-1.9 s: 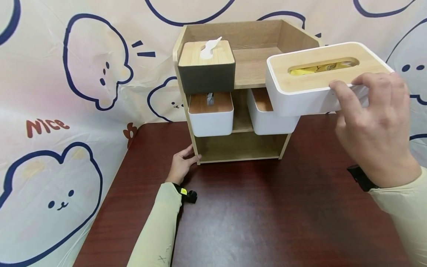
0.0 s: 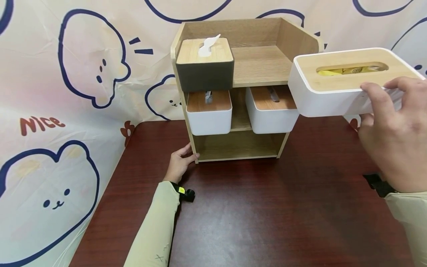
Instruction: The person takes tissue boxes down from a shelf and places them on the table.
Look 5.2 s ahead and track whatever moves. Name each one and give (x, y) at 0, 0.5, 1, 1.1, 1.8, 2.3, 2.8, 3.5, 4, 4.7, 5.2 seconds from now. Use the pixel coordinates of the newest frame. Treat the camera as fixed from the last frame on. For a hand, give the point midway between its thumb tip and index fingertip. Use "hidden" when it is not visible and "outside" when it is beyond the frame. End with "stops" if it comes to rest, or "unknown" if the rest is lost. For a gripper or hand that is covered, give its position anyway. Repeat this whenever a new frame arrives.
white tissue box with bamboo lid and yellow pack: (354, 82) (362, 84) (366, 87) (367, 87) (365, 93) (366, 96) (363, 97) (357, 100) (350, 102) (342, 109) (338, 112)
right hand: (372, 93) (379, 96) (383, 97) (384, 98) (383, 103) (383, 105) (378, 107) (370, 109) (362, 111) (353, 119) (349, 122)

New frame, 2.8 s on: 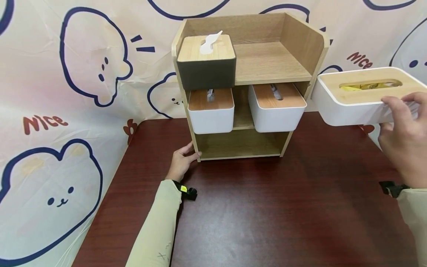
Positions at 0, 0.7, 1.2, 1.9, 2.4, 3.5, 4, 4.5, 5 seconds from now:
white tissue box with bamboo lid and yellow pack: (370, 95) (363, 98) (356, 100) (348, 107) (343, 110) (339, 115) (334, 117) (330, 120) (327, 123)
right hand: (386, 105) (378, 107) (368, 109) (359, 117) (355, 120) (348, 122) (342, 125) (338, 128) (333, 131)

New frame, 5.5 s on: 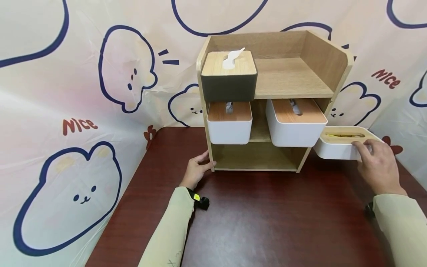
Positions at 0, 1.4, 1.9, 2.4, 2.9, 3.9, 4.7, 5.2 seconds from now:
white tissue box with bamboo lid and yellow pack: (346, 142) (341, 145) (340, 147) (338, 147) (337, 147) stops
right hand: (354, 151) (348, 151) (347, 152) (344, 152) (344, 152) (345, 155) stops

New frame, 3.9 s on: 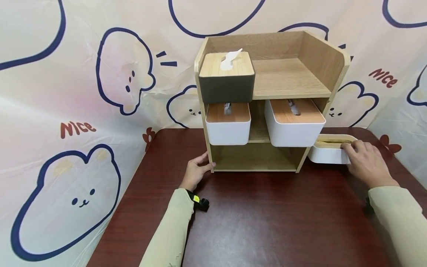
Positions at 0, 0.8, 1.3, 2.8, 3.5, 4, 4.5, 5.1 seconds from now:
right hand: (343, 155) (344, 153) (344, 155) (341, 159) (338, 160) stops

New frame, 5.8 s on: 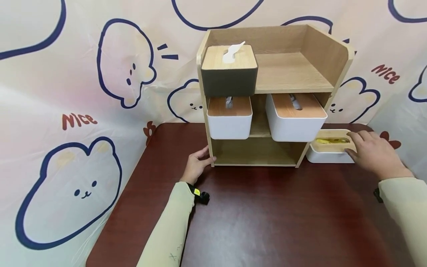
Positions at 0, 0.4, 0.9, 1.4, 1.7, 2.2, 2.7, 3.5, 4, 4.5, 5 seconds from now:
right hand: (343, 144) (339, 134) (334, 128) (334, 120) (333, 117) (332, 112) (330, 109) (323, 101) (317, 95) (305, 93) (293, 93)

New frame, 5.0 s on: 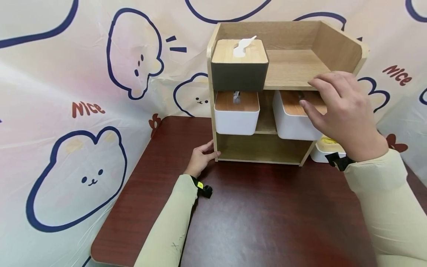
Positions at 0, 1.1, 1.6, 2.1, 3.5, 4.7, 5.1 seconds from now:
right hand: (303, 90) (261, 93) (247, 92) (227, 87) (207, 73) (209, 57) (213, 63)

